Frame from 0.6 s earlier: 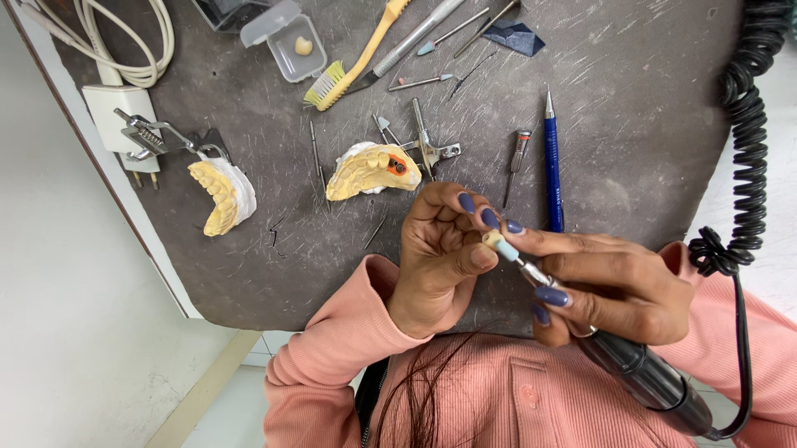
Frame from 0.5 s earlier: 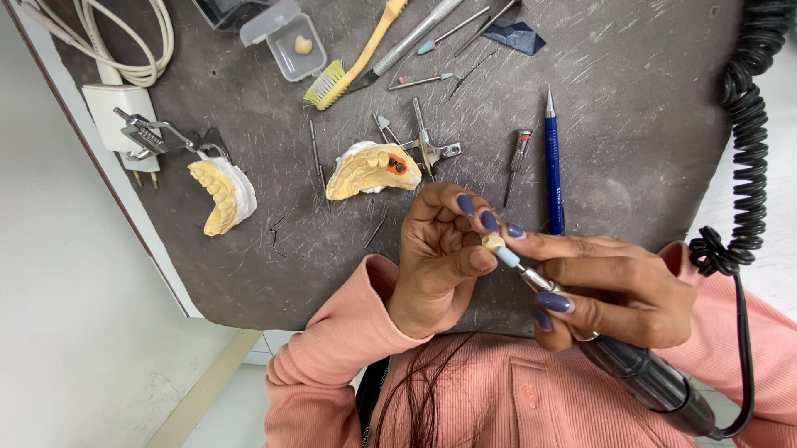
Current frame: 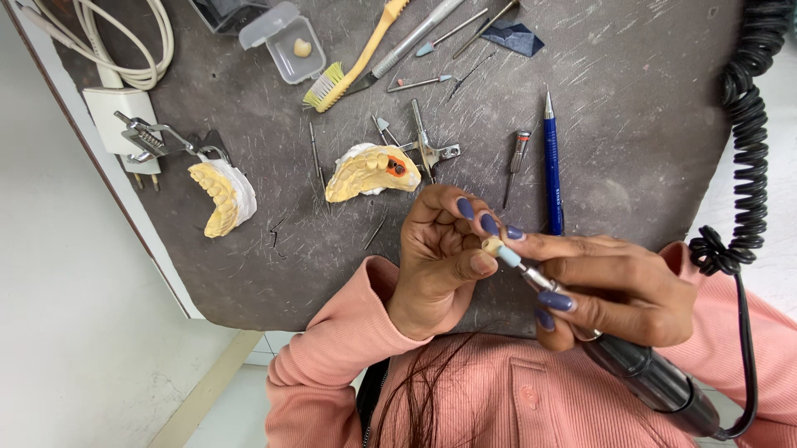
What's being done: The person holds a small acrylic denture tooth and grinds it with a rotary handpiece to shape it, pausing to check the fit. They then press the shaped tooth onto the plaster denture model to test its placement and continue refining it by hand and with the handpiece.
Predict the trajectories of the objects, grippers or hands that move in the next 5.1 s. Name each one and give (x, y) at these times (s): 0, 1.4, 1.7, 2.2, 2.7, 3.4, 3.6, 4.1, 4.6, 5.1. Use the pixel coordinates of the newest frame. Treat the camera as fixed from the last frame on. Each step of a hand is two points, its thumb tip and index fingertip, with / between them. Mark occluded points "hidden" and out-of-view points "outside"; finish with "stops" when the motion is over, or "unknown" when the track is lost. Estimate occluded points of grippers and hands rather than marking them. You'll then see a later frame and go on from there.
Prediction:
small ivory denture tooth: (492, 245) (496, 249) (496, 255) (495, 234) (490, 239) (497, 238) (499, 239) (503, 245) (501, 258) (506, 263)
black corded rotary handpiece: (624, 357) (649, 338) (647, 346) (645, 349) (669, 309) (654, 303) (655, 298) (652, 291) (666, 311) (671, 346)
left hand: (487, 263)/(465, 212) (480, 260)/(470, 219) (476, 258)/(477, 221) (477, 241)/(468, 210) (479, 248)/(479, 229) (495, 256)/(478, 219) (499, 258)/(479, 221) (497, 258)/(490, 235) (493, 266)/(492, 248) (492, 269)/(471, 237)
right hand: (530, 315)/(554, 288) (580, 301)/(596, 266) (570, 316)/(585, 276) (575, 318)/(581, 291) (599, 259)/(639, 228) (580, 248)/(594, 225) (583, 244)/(593, 220) (580, 240)/(602, 207) (588, 276)/(604, 243) (580, 323)/(593, 288)

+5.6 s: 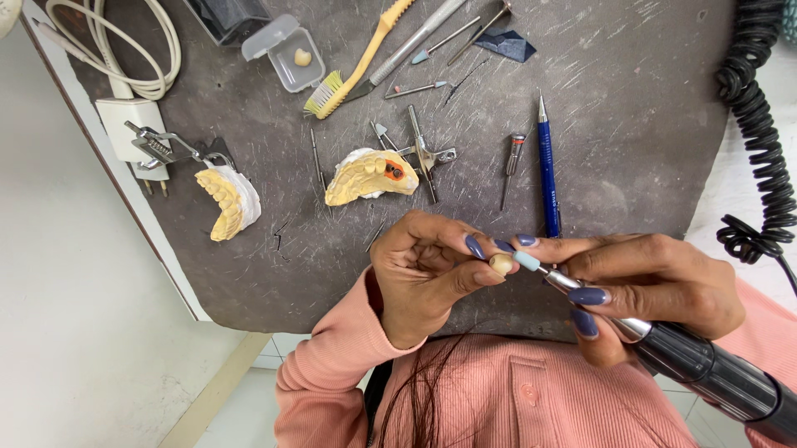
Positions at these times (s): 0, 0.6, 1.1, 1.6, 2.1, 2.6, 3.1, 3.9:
small ivory denture tooth: (501, 264) (498, 259) (497, 258) (498, 258) (420, 230) (353, 227) (376, 205) (440, 207)
black corded rotary handpiece: (665, 345) (653, 353) (647, 353) (643, 356) (738, 283) (678, 104) (673, 77) (673, 77)
left hand: (487, 270)/(463, 244) (485, 265)/(461, 242) (487, 265)/(465, 243) (486, 266)/(465, 240) (416, 246)/(421, 229) (341, 237)/(352, 214) (371, 222)/(358, 187) (408, 224)/(382, 165)
right hand: (563, 319)/(586, 286) (559, 324)/(587, 290) (560, 326)/(584, 293) (568, 333)/(588, 300) (648, 228)/(655, 224) (609, 127)/(682, 70) (628, 116)/(704, 1) (460, 213)/(443, 186)

